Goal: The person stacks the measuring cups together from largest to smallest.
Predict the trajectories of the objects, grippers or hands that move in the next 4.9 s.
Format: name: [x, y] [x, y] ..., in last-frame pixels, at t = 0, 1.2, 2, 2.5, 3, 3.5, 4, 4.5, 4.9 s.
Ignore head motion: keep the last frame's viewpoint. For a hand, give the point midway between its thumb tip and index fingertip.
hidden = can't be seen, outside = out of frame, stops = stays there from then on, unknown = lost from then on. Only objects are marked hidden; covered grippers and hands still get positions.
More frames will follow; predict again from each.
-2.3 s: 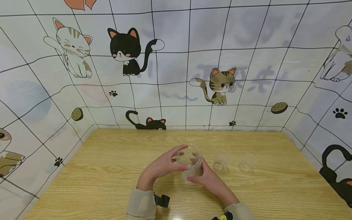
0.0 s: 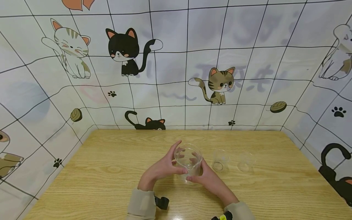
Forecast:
right hand: [193, 164] [193, 164] [193, 164] [194, 164] [195, 164] [204, 156] [217, 148] [222, 148] [222, 150]

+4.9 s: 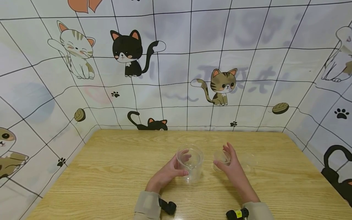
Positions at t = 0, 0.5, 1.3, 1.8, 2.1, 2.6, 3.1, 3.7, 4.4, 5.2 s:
right hand: [224, 150] [226, 152] [221, 156] [220, 154] [220, 154] [220, 155] [219, 156] [221, 157] [224, 157] [221, 159]

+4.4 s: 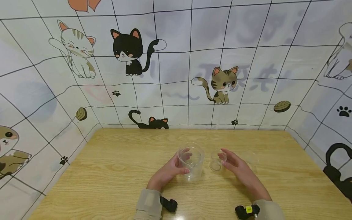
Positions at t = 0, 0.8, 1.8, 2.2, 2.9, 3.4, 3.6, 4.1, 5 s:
small clear measuring cup: [218, 160] [217, 161] [215, 160] [214, 159] [214, 159] [214, 158] [216, 156] [218, 152] [220, 146]
right hand: [224, 155] [222, 158] [218, 158] [217, 157] [216, 156] [217, 155] [218, 153] [221, 148] [223, 143]

